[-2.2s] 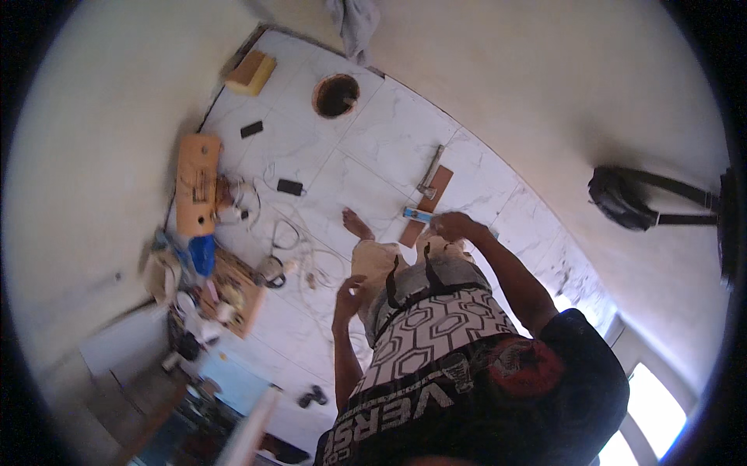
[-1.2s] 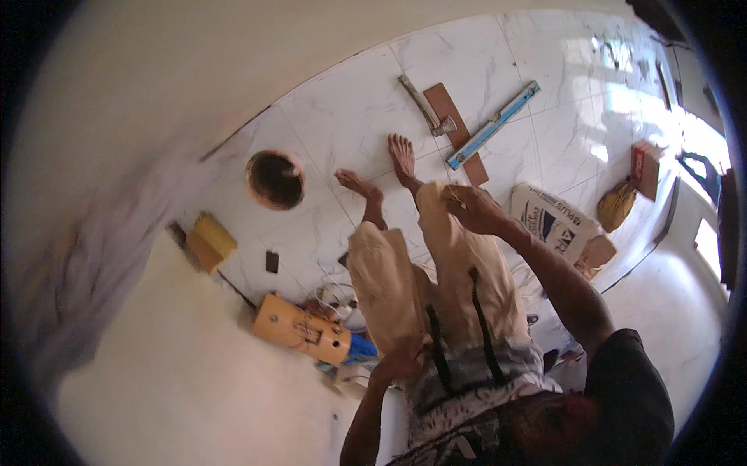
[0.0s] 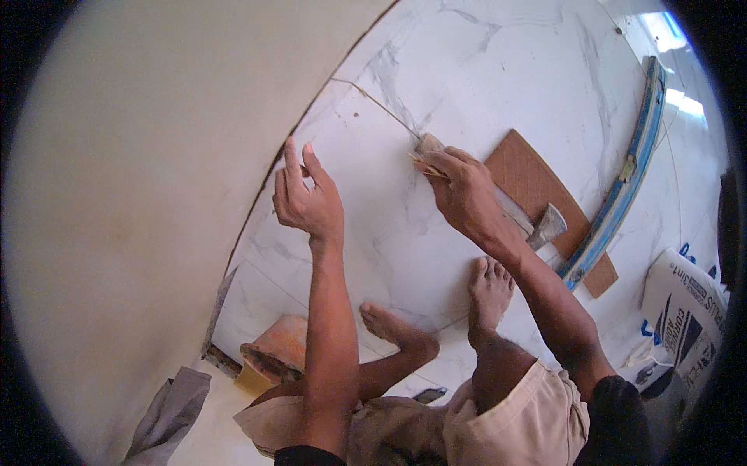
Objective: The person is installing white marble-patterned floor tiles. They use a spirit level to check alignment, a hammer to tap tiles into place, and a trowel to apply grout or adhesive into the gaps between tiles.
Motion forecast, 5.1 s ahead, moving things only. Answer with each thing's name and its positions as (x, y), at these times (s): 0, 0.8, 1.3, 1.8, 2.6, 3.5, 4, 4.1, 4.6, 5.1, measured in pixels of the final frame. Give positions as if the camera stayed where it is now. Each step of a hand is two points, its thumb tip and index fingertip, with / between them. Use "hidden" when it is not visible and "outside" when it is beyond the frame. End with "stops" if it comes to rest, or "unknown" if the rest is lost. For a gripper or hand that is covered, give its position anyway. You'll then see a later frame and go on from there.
long thin wooden stick: (432, 170) (400, 196) (404, 164) (446, 147) (450, 150) (462, 122) stops
short wooden splinter: (418, 158) (351, 170) (374, 152) (436, 81) (413, 84) (362, 89) (359, 87) stops
left hand: (307, 148)/(293, 145) (251, 256)/(232, 269) (245, 251)/(226, 261) (242, 253)/(224, 262) (245, 265)/(219, 272) (243, 260)/(229, 265) (244, 259)/(227, 263) (244, 259)/(226, 263) stops
right hand: (436, 174)/(425, 161) (362, 184)/(355, 176) (397, 164)/(397, 161) (454, 104)/(450, 96) (417, 97)/(413, 77) (379, 96)/(373, 93) (374, 93)/(370, 87) stops

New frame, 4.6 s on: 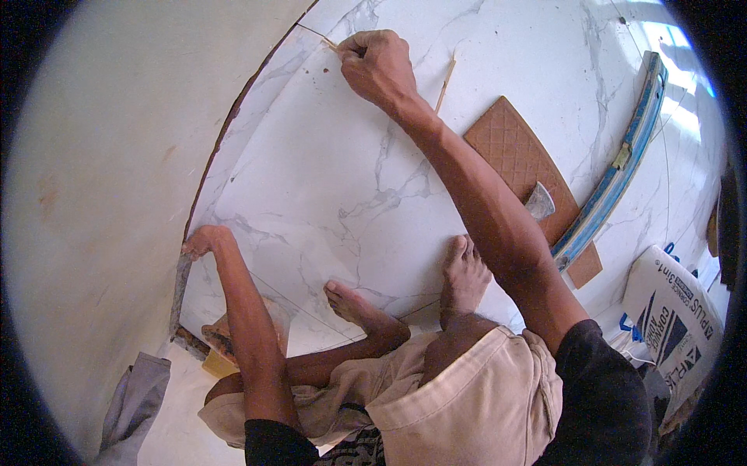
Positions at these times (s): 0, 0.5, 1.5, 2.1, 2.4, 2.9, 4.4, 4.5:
short wooden splinter: (331, 47) (327, 44) (329, 44) (328, 42) (332, 42) (331, 41) (361, 121) (353, 124)
left hand: (208, 240)/(186, 244) (205, 240)/(184, 247) (209, 239)/(185, 245) (207, 238)/(184, 244) (208, 237)/(185, 244) (207, 237)/(186, 245) (211, 244)/(203, 254) (215, 246)/(208, 258)
right hand: (345, 55)/(341, 48) (347, 53)/(338, 47) (345, 56)/(341, 49) (339, 48)/(346, 46) (339, 57)/(345, 50) (338, 53)/(343, 46) (364, 129)/(365, 132) (357, 137)/(359, 138)

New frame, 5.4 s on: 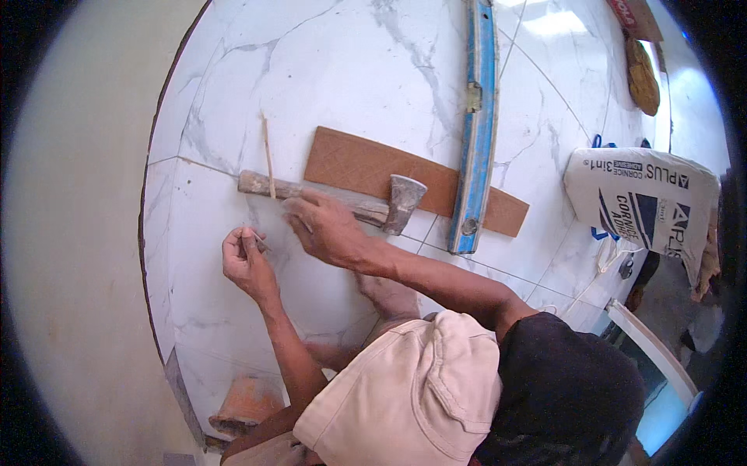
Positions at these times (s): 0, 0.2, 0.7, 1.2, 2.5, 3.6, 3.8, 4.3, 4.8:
pointed trowel with wooden handle: hidden hidden (248, 436) (248, 436) (262, 416) (234, 334) (264, 240) (247, 216) (231, 207)
short wooden splinter: (260, 242) (263, 223) (261, 245) hidden (229, 333) hidden hidden hidden hidden
left hand: (246, 230)/(248, 228) (268, 219)/(260, 212) (261, 256)/(257, 236) (259, 247)/(255, 233) (249, 416)/(255, 413) (304, 361)/(267, 371) (231, 336)/(208, 319) (158, 209)/(147, 202) (156, 222)/(143, 219)
right hand: (292, 220)/(290, 206) (272, 223)/(269, 206) (264, 240)/(260, 235) (258, 240)/(257, 245) (237, 338)/(237, 336) (267, 367)/(269, 365) (275, 292)/(281, 292) (251, 242)/(259, 254) (234, 227)/(238, 242)

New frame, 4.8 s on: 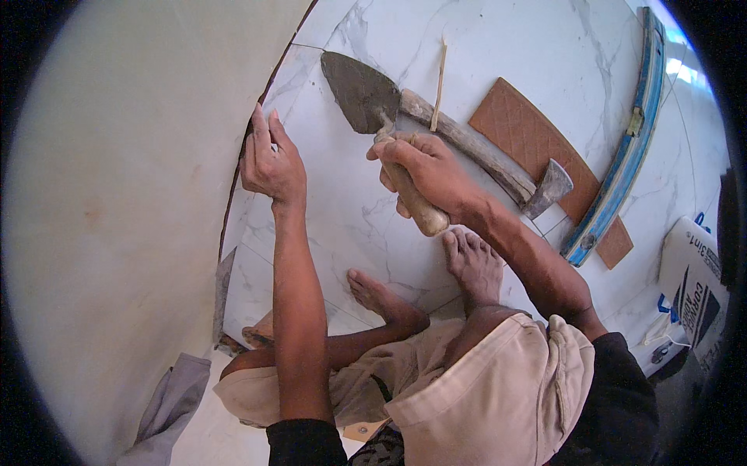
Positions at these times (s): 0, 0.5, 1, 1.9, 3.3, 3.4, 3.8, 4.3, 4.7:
left hand: (274, 114)/(258, 107) (265, 110)/(262, 107) (267, 111)/(260, 111) (265, 110)/(262, 110) (265, 113)/(261, 110) stops
right hand: (384, 146)/(376, 164) (380, 142)/(373, 157) (390, 133)/(379, 152) (388, 136)/(381, 154) (389, 134)/(387, 158) (390, 139)/(392, 161) (377, 130)/(380, 166) (366, 132)/(365, 165) (373, 132)/(377, 167)

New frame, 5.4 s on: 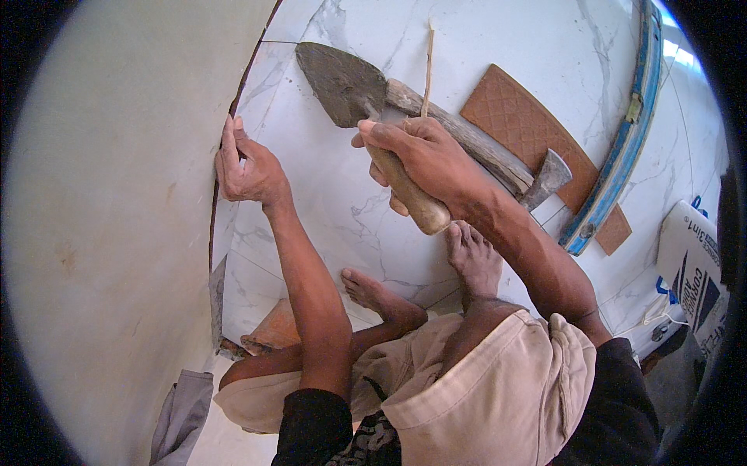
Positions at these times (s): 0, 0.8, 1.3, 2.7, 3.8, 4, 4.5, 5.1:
pointed trowel with wooden handle: (370, 118) (373, 118) (358, 125) (353, 135) (353, 139) (353, 139) (342, 139) (348, 135)
right hand: (368, 127)/(368, 159) (376, 132)/(372, 159) (352, 133)/(352, 167) (354, 147)/(345, 172) (351, 154)/(346, 182) (348, 156)/(344, 185) (331, 150)/(322, 175) (340, 145)/(330, 170)

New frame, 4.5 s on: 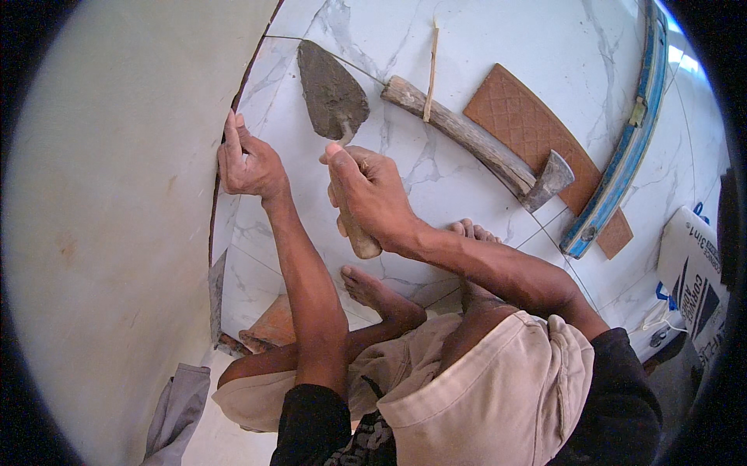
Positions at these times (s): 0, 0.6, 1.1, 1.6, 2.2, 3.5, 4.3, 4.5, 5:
pointed trowel with wooden handle: (344, 135) (350, 132) (356, 127) (353, 128) (362, 125) (359, 125) (358, 134) stops
left hand: (238, 117)/(232, 113) (239, 117)/(233, 112) (237, 117)/(232, 112) (239, 117)/(234, 113) (238, 117)/(233, 112) (241, 117)/(234, 114) (242, 117)/(234, 114) (247, 110)/(234, 113) (238, 157)/(239, 158)
right hand: (332, 146)/(324, 171) (341, 141)/(332, 166) (355, 135)/(346, 165) (347, 136)/(344, 168) (360, 138)/(369, 170) (353, 138)/(364, 174) (353, 142)/(353, 171) (356, 143)/(353, 173) (362, 141)/(357, 169)

